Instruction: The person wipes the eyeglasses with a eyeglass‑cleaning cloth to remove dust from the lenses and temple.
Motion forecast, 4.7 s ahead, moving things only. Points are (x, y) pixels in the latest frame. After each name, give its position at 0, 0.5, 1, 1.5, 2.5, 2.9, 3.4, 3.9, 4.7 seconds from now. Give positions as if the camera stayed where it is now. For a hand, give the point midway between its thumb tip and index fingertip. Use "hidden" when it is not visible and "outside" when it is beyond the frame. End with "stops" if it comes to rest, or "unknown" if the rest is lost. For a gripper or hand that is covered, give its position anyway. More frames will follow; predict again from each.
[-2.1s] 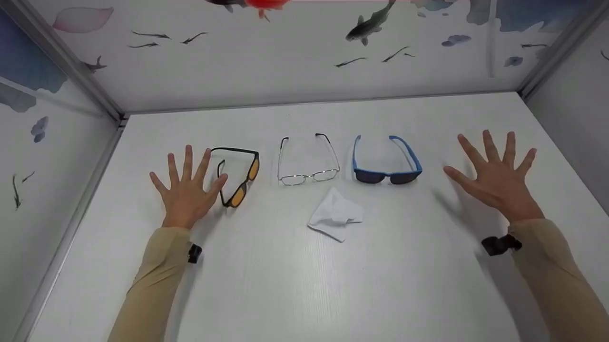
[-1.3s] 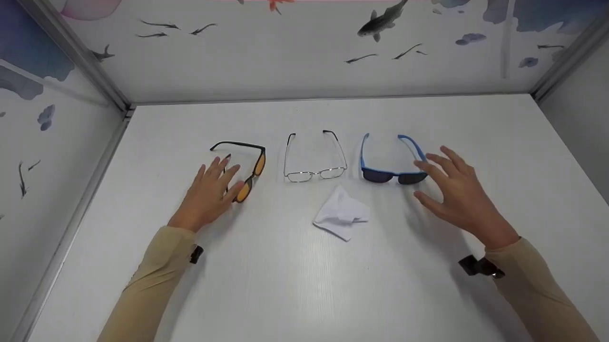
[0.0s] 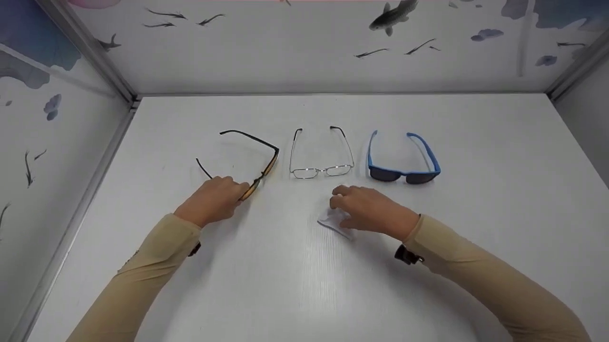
black sunglasses with orange lenses: (261, 178) (260, 174) (257, 173) (282, 173) (331, 165) (341, 165) (344, 162) (347, 166) (348, 173)
white cleaning cloth: (334, 220) (328, 221) (343, 217) (352, 213) (334, 182) (331, 202) (337, 201) (339, 203) (372, 182)
left hand: (246, 200) (242, 198) (240, 202) (260, 203) (324, 206) (334, 205) (342, 202) (341, 206) (337, 213)
right hand: (342, 219) (340, 218) (355, 211) (361, 209) (344, 184) (345, 198) (350, 199) (351, 203) (377, 186)

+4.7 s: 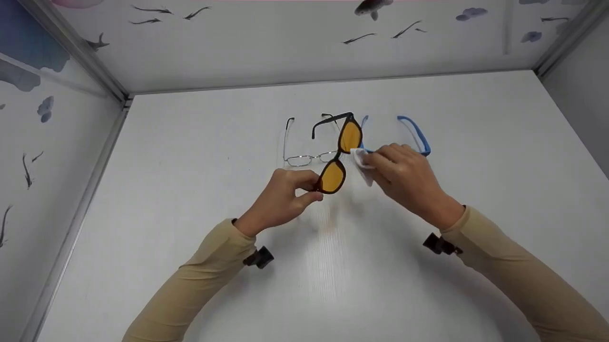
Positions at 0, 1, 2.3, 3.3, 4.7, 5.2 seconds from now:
black sunglasses with orange lenses: (339, 156) (346, 171) (347, 178) (350, 168) (338, 132) (334, 128)
white cleaning cloth: (363, 163) (361, 150) (352, 175) (379, 166) (378, 187) (369, 200)
left hand: (330, 195) (334, 207) (332, 210) (334, 204) (311, 157) (304, 144)
right hand: (368, 167) (368, 153) (365, 176) (389, 170) (388, 189) (380, 202)

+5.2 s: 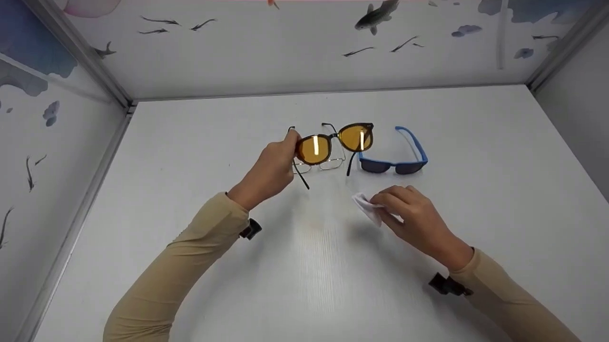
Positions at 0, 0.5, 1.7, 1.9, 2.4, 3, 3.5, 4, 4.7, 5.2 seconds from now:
black sunglasses with orange lenses: (334, 136) (323, 129) (328, 137) (340, 146) (358, 144) (365, 153) (365, 154) (363, 151) (340, 155) (352, 156)
white cleaning cloth: (367, 207) (364, 214) (348, 194) (341, 174) (332, 155) (334, 166) (335, 170) (334, 164) (368, 174) (377, 140)
left hand: (305, 151) (294, 144) (309, 167) (321, 175) (340, 183) (345, 186) (345, 186) (346, 181) (326, 179) (340, 182)
right hand: (378, 209) (375, 216) (361, 198) (353, 180) (341, 164) (343, 175) (345, 178) (345, 174) (370, 176) (380, 143)

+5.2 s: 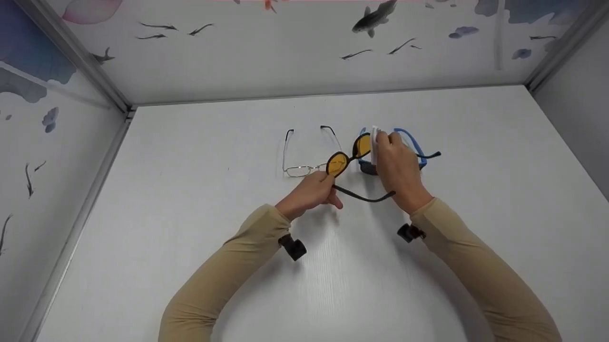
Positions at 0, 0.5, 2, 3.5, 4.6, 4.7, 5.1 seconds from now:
black sunglasses with orange lenses: (351, 159) (352, 157) (354, 160) (328, 150) (331, 147) (327, 143) (323, 143)
white cleaning cloth: (376, 143) (364, 154) (368, 149) (423, 131) (380, 187) (380, 197) (377, 215)
left hand: (339, 185) (340, 186) (341, 192) (311, 179) (306, 168) (303, 167) (300, 167)
right hand: (379, 146) (368, 153) (372, 150) (430, 119) (390, 183) (388, 195) (388, 209)

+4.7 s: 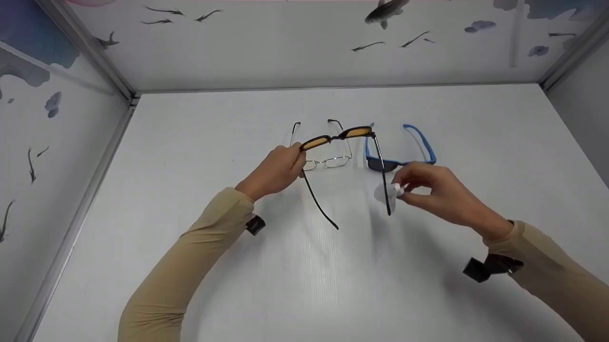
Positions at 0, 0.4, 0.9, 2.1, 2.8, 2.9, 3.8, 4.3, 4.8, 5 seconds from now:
black sunglasses with orange lenses: (336, 138) (331, 137) (350, 153) (351, 160) (342, 153) (341, 153) (351, 162) (349, 158) (358, 156) (350, 158)
white cleaning cloth: (388, 195) (385, 213) (389, 170) (376, 172) (367, 227) (368, 236) (382, 174) (374, 189) (344, 185) (343, 182)
left hand: (311, 161) (308, 161) (320, 175) (317, 176) (308, 170) (307, 170) (318, 179) (316, 176) (329, 175) (332, 175)
right hand: (397, 193) (396, 207) (400, 165) (390, 171) (377, 220) (378, 227) (395, 170) (390, 186) (361, 178) (355, 177)

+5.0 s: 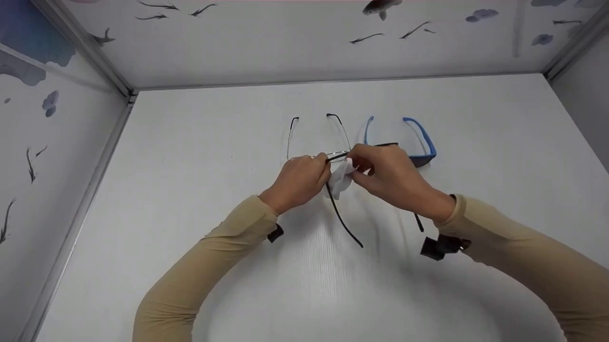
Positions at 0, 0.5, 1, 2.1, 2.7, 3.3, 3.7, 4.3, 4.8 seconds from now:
black sunglasses with orange lenses: (348, 153) (360, 138) (346, 140) (355, 150) (335, 142) (344, 143) (350, 150) stops
white cleaning cloth: (341, 177) (338, 172) (335, 208) (333, 188) (350, 240) (333, 225) (328, 196) (337, 212) (343, 216)
left hand: (330, 170) (332, 166) (319, 162) (328, 171) (311, 164) (318, 165) (324, 172) stops
right hand: (353, 171) (347, 168) (348, 207) (340, 185) (362, 234) (344, 222) (333, 190) (353, 210) (350, 203)

